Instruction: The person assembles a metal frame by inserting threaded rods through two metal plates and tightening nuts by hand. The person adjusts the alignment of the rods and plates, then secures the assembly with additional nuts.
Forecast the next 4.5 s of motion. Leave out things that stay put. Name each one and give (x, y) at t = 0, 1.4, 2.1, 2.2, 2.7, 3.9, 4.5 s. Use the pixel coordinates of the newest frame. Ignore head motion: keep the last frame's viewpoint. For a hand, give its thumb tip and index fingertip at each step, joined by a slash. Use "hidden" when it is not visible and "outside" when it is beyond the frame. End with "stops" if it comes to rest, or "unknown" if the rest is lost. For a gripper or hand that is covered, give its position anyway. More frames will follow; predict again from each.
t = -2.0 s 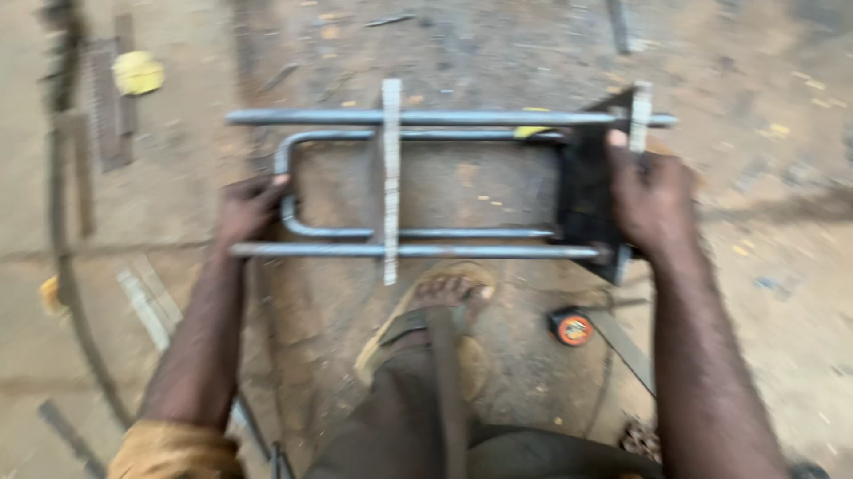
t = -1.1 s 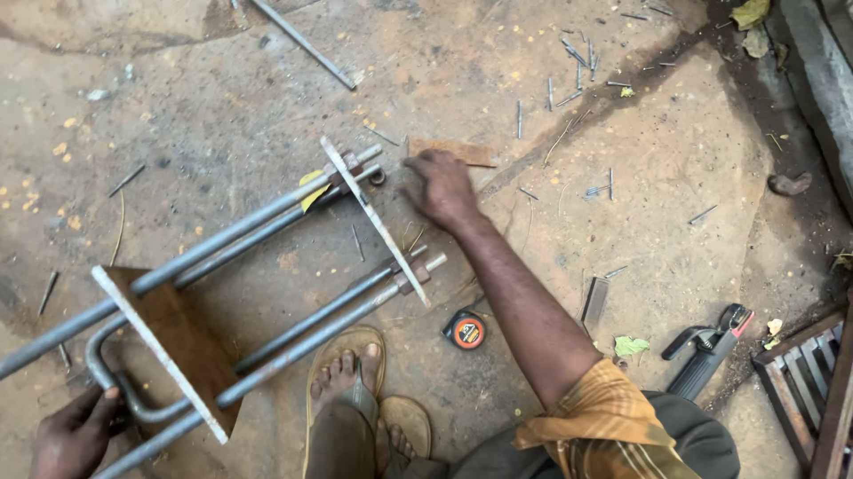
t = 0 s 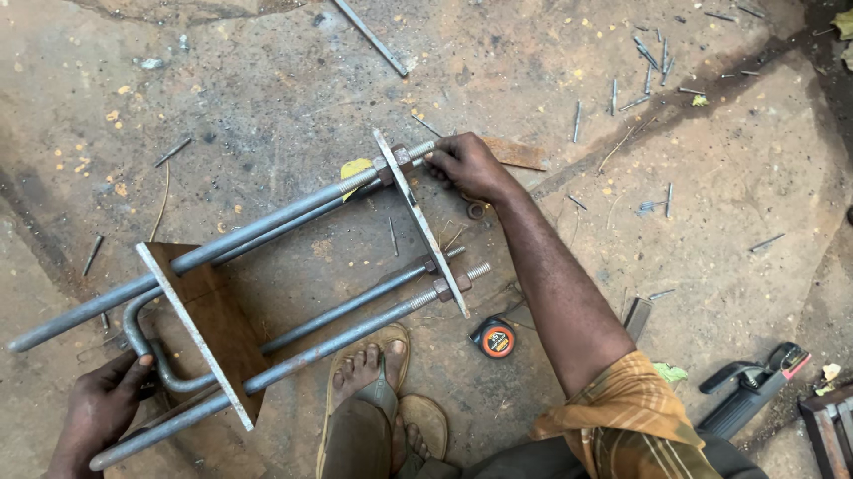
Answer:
metal frame of threaded rods and two plates: (296, 285) (314, 253) (310, 273) (301, 277) (277, 274) (274, 270) (291, 277)
left hand: (147, 361)/(143, 355) (129, 342)/(140, 333) (133, 345)/(143, 342) (131, 350)/(141, 344) (126, 354)/(139, 344) (123, 352)/(138, 345) (122, 346)/(136, 346)
right hand: (429, 157)/(429, 164) (419, 111)/(408, 125) (422, 140)/(426, 149) (443, 117)/(426, 134) (458, 146)/(428, 154) (438, 140)/(406, 165) (439, 147)/(413, 156)

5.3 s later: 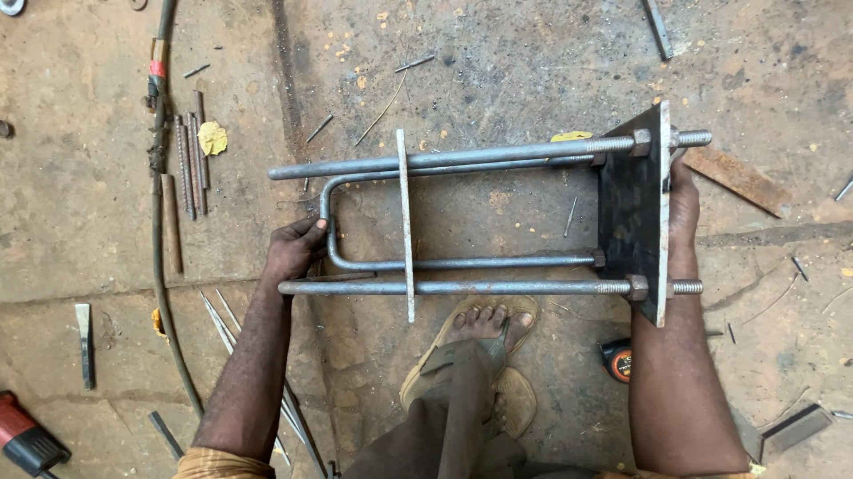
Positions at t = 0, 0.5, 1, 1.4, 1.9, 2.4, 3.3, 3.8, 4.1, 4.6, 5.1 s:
metal frame of threaded rods and two plates: (493, 220) (463, 237) (441, 225) (439, 226) (443, 231) (445, 225) (458, 234) (443, 230) (428, 209) (437, 224) (449, 229)
left hand: (321, 223)/(327, 223) (310, 231)/(317, 231) (308, 233)/(314, 232) (308, 231)/(317, 229) (307, 230)/(314, 228) (303, 234)/(311, 233) (307, 230)/(315, 228) (302, 230)/(309, 228) (310, 228)/(318, 224) (307, 233)/(315, 229) (307, 236)/(315, 235)
right hand: (671, 162)/(639, 147) (680, 169)/(632, 172) (676, 170)/(625, 180) (685, 163)/(660, 189) (682, 163)/(635, 199) (675, 170)/(618, 180) (664, 161)/(624, 184) (685, 188)/(655, 205) (607, 332)/(586, 333) (563, 178)/(550, 182) (581, 160)/(576, 160)

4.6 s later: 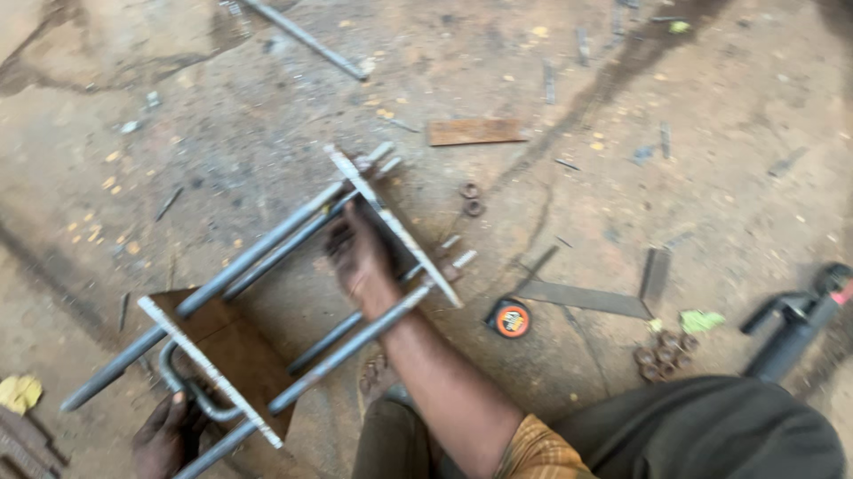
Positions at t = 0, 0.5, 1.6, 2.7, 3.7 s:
metal frame of threaded rods and two plates: (291, 306) (304, 303) (307, 294) (291, 348) (291, 348)
black and orange tape measure: (509, 318) (509, 318) (494, 339) hidden (556, 46)
left hand: (177, 399)/(187, 388) (175, 404)/(187, 395) (180, 446)/(197, 433) unknown
right hand: (348, 207)/(341, 216) (351, 184)/(351, 186) (493, 347)/(488, 322) unknown

